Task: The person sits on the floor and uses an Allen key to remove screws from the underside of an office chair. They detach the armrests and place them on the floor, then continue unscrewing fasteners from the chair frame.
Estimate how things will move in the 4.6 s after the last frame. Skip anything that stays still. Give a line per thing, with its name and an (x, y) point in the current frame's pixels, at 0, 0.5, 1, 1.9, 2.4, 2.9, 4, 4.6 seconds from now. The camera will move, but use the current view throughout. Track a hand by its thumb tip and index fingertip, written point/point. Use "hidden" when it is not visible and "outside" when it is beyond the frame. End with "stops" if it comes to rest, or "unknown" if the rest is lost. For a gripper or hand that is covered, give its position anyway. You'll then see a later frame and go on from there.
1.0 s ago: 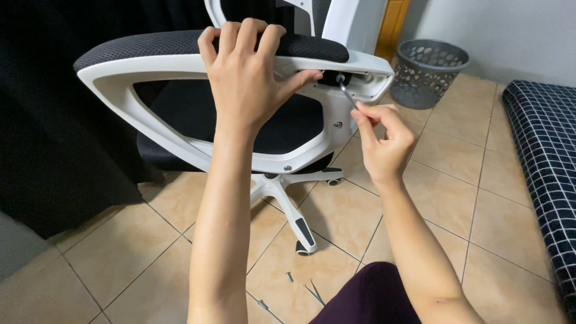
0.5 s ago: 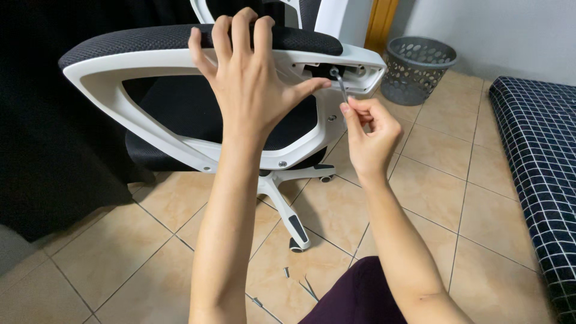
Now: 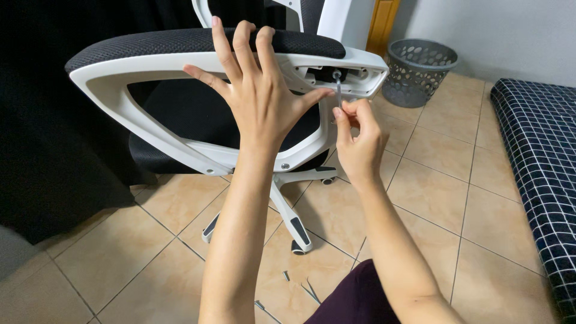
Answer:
silver Allen key: (339, 94) (351, 87) (340, 74) (309, 97) (332, 79) (280, 55) (299, 114) (312, 123)
left hand: (332, 86)/(263, 29) (337, 22)/(294, 7) (339, 23)/(317, 13) outside (332, 16)/(313, 1) (328, 9)/(309, 8) (273, 48)/(266, 60) (307, 139)/(303, 134)
right hand: (337, 109)/(341, 110) (366, 90)/(379, 83) (351, 43)/(359, 33) (297, 121)/(306, 120) (363, 78)/(359, 72) (283, 66)/(283, 56) (304, 113)/(309, 108) (318, 103)/(318, 116)

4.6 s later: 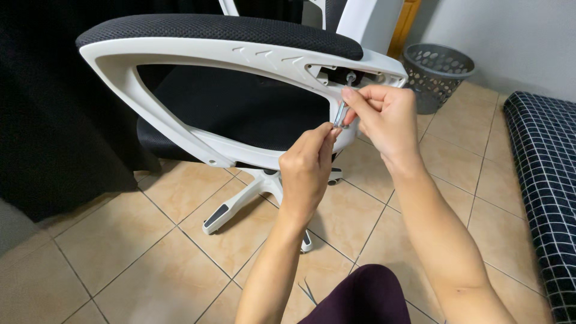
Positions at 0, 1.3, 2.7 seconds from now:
silver Allen key: (340, 113) (341, 89) (335, 82)
left hand: (335, 130)/(331, 124) (346, 103)/(342, 78) (335, 105)/(336, 93)
right hand: (348, 91)/(346, 106) (338, 116)/(345, 119) (372, 1)/(373, 37)

